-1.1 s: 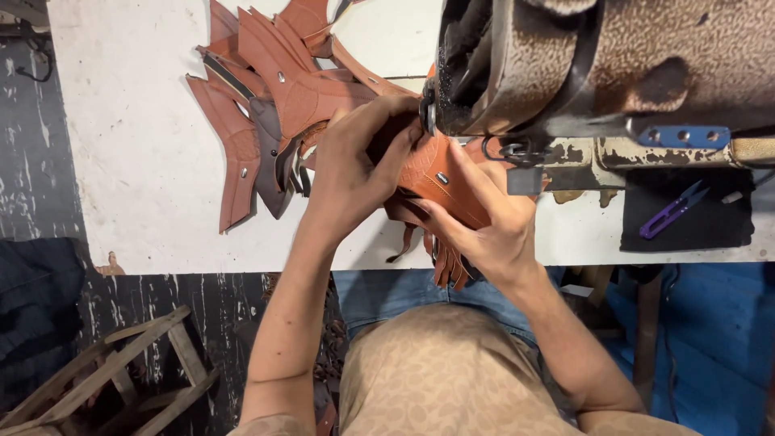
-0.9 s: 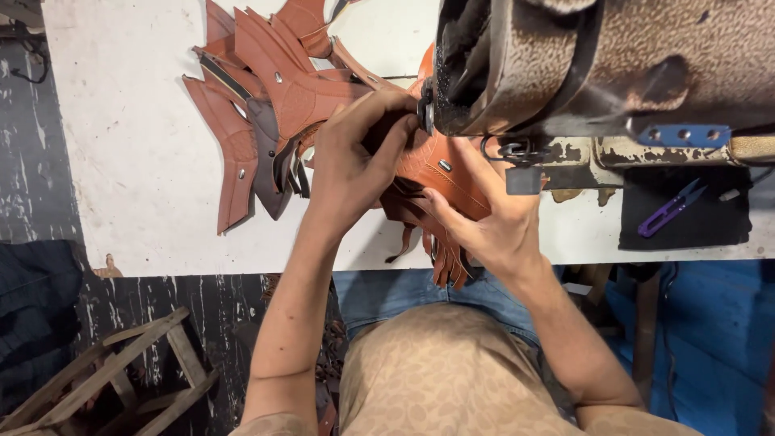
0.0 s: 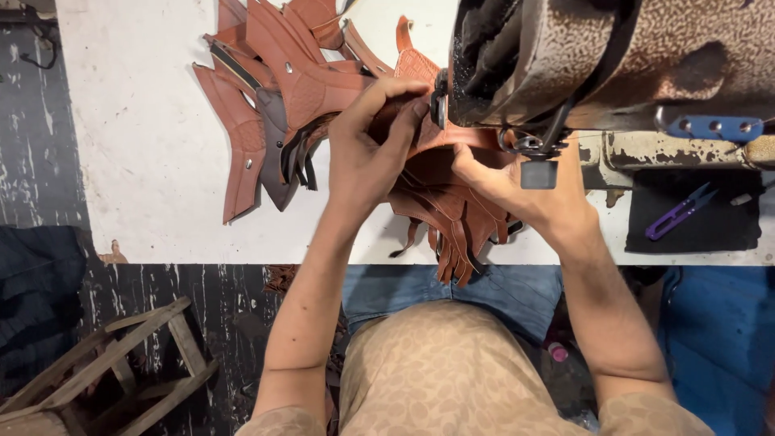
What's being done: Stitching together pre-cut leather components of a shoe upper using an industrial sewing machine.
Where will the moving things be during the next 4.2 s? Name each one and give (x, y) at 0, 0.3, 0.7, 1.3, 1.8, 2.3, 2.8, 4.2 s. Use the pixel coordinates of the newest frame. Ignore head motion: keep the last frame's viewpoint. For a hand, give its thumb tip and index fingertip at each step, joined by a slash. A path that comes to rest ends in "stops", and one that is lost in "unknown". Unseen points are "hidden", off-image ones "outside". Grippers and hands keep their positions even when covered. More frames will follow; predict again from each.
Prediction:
orange-brown leather upper piece with metal stud: (446, 131) (455, 128) (446, 123) (414, 223) (414, 229) (365, 240) (393, 228) (433, 131)
second orange-brown leather upper piece: (366, 53) (366, 53) (366, 53) (366, 53) (366, 53) (350, 123) (345, 120) (295, 110)
left hand: (419, 106)/(423, 89) (413, 110)/(423, 87) (409, 106)/(417, 80) (378, 217)/(398, 206) (394, 226)/(403, 210) (338, 229)/(348, 211) (372, 219)/(376, 192) (406, 114)/(418, 74)
right hand: (461, 158)/(469, 137) (482, 168)/(502, 138) (466, 195)/(477, 171) (443, 198)/(444, 177) (436, 192)/(430, 171) (511, 145)/(490, 144) (476, 152)/(459, 149) (483, 125)/(468, 91)

